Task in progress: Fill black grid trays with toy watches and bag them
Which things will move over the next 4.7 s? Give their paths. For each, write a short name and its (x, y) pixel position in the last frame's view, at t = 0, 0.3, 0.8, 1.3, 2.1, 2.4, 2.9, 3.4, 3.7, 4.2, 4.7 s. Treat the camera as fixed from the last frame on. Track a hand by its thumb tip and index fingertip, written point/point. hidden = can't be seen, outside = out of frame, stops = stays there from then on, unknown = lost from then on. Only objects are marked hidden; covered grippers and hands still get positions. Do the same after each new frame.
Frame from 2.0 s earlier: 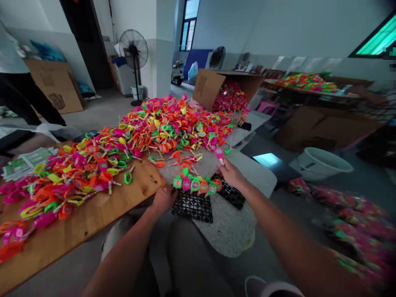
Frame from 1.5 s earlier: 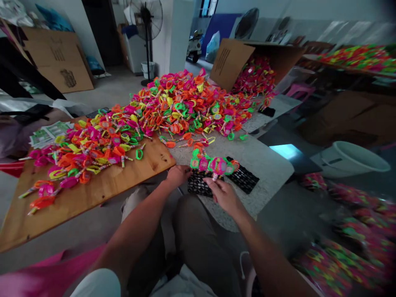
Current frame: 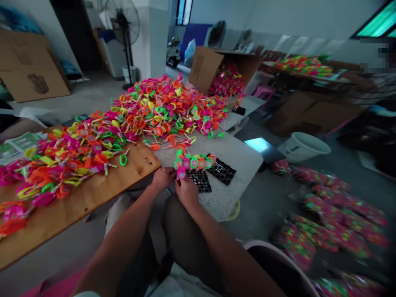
black grid tray: (195, 180) (189, 182) (181, 188) (182, 183) (188, 179) (187, 178) (186, 178) (182, 179) (185, 178) (181, 177) (187, 176)
orange toy watch: hidden hidden hidden (213, 146) (183, 170) (182, 168) (177, 161) hidden hidden hidden hidden
orange toy watch: hidden hidden hidden hidden hidden hidden hidden hidden (207, 145) (196, 166) (187, 167)
left hand: (176, 173)/(176, 175) (169, 178)/(170, 179) (160, 185)/(166, 184) (161, 178)/(164, 178) (169, 173)/(171, 173) (169, 172)/(171, 173) (166, 174)/(169, 175) (162, 175)/(164, 174) (165, 173)/(169, 171) (166, 178)/(168, 173) (172, 176)/(171, 178)
right hand: (177, 182)/(177, 179) (211, 179)/(209, 175) (196, 160)/(195, 157) (208, 152)/(207, 156) (178, 174)/(179, 178) (178, 173)/(177, 176) (181, 179)/(178, 180) (192, 152)/(192, 152) (207, 156)/(206, 157) (183, 174)/(182, 177) (178, 174)/(179, 173)

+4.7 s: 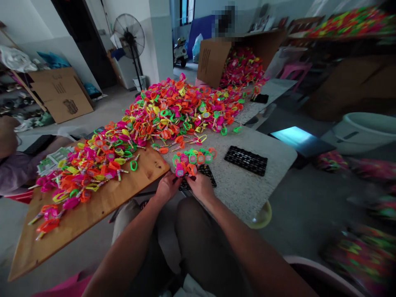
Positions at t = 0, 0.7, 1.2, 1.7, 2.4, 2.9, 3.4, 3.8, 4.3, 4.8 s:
black grid tray: (197, 178) (196, 180) (196, 178) (189, 185) (192, 183) (193, 182) (191, 183) (188, 179) (193, 180) (192, 179)
orange toy watch: (192, 170) (187, 170) (182, 170) (182, 170) (182, 170) (182, 170) (182, 170) (182, 170) hidden hidden
yellow toy watch: hidden hidden hidden hidden (214, 144) (239, 150) (199, 171) (191, 165) (196, 166) (191, 164)
left hand: (181, 179)/(181, 181) (182, 180)/(182, 183) (177, 180)/(176, 184) (170, 184)/(170, 186) (173, 180)/(174, 182) (175, 178)/(175, 181) (175, 179)/(176, 181) (171, 174)/(171, 167) (185, 173)/(187, 162) (182, 176)/(188, 165)
right hand: (187, 176)/(188, 176) (187, 177)/(189, 178) (208, 165)/(206, 169) (189, 141)/(188, 141) (222, 157)/(223, 154) (225, 163)/(225, 164) (189, 177)/(189, 175) (188, 173)/(187, 176) (189, 171)/(188, 173) (187, 174)/(185, 176)

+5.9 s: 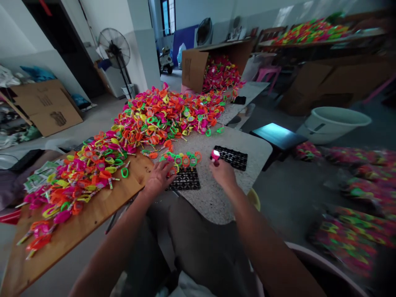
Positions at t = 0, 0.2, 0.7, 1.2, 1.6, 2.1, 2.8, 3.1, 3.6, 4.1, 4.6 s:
black grid tray: (184, 178) (182, 180) (176, 181) (178, 179) (181, 180) (177, 185) (180, 184) (182, 185) (177, 187) stops
pink toy watch: (215, 155) (197, 167) (182, 170) (180, 169) (175, 176) stops
green toy watch: hidden hidden hidden hidden hidden (174, 155) (202, 147) (207, 169) (183, 171) (182, 172) (183, 169)
left hand: (175, 176)/(175, 164) (174, 175)/(174, 163) (173, 174)/(174, 163) (172, 175)/(174, 163) (172, 176)/(172, 166) (169, 178)/(168, 171) (172, 176)/(170, 166) (177, 181)/(177, 167) stops
right hand: (210, 164)/(211, 167) (192, 175)/(191, 176) (180, 178)/(181, 177) (179, 180)/(179, 179) (197, 147)/(194, 148) (176, 157)/(171, 154) (204, 156)/(207, 158) (197, 175)/(195, 179) (179, 179)/(178, 179) stops

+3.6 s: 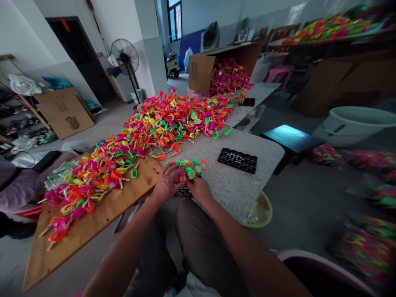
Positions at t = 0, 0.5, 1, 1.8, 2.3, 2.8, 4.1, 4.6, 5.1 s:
orange toy watch: hidden hidden hidden hidden (219, 142) (200, 176) (195, 178) stops
left hand: (184, 182)/(184, 170) (184, 184)/(183, 171) (184, 183)/(184, 171) (178, 183)/(176, 168) (181, 181)/(178, 167) (183, 182)/(181, 171) (182, 181)/(181, 171) (181, 182)/(180, 171) (173, 182)/(170, 168)
right hand: (187, 181)/(186, 181) (186, 182)/(186, 181) (185, 182)/(187, 181) (191, 144)/(192, 142) (212, 152)/(212, 153) (193, 183)/(191, 187) (189, 185)/(188, 185) (196, 148)/(197, 152) (183, 139)/(186, 137)

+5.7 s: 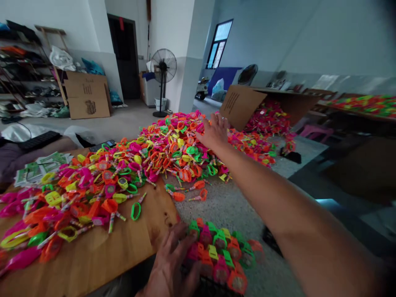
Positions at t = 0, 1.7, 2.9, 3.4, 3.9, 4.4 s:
black grid tray: (213, 285) outside (220, 296) (223, 296) outside outside
left hand: (194, 263)/(197, 237) (202, 276)/(195, 248) (204, 287)/(192, 245) stops
right hand: (196, 134)/(203, 118) (254, 226)/(246, 213) (274, 276)/(272, 274) outside/(270, 292) (243, 295)/outside (239, 290)/(233, 286)

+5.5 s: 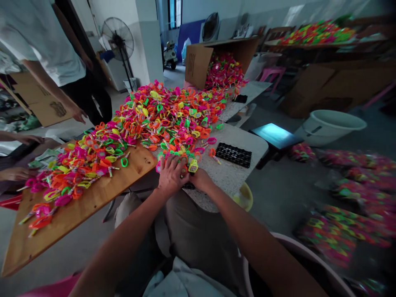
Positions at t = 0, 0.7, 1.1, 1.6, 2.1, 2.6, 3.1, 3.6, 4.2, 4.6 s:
black grid tray: (184, 180) (179, 177) (179, 178) (178, 179) (175, 182) (175, 180) (179, 179) (179, 180) (180, 181) (175, 183)
orange toy watch: (212, 153) (213, 153) (206, 165) (195, 168) (191, 171) stops
pink toy watch: hidden hidden hidden hidden (201, 151) (210, 145) (205, 170) (210, 163) (200, 167) (194, 167)
left hand: (189, 173)/(189, 160) (161, 171)/(155, 160) (162, 177)/(160, 170) (164, 177)/(162, 172) (159, 176)/(159, 173) (160, 176)/(159, 174) (163, 176)/(163, 175) (163, 176)/(163, 175) (163, 177)/(163, 176) (157, 179)/(157, 179)
right hand: (187, 174)/(184, 171) (218, 160)/(219, 162) (195, 173)/(194, 176) (191, 177)/(191, 178) (198, 168)/(194, 170) (211, 155)/(211, 155) (197, 173)/(195, 174) (197, 169)/(197, 172) (194, 176)/(193, 178) (204, 163)/(200, 164)

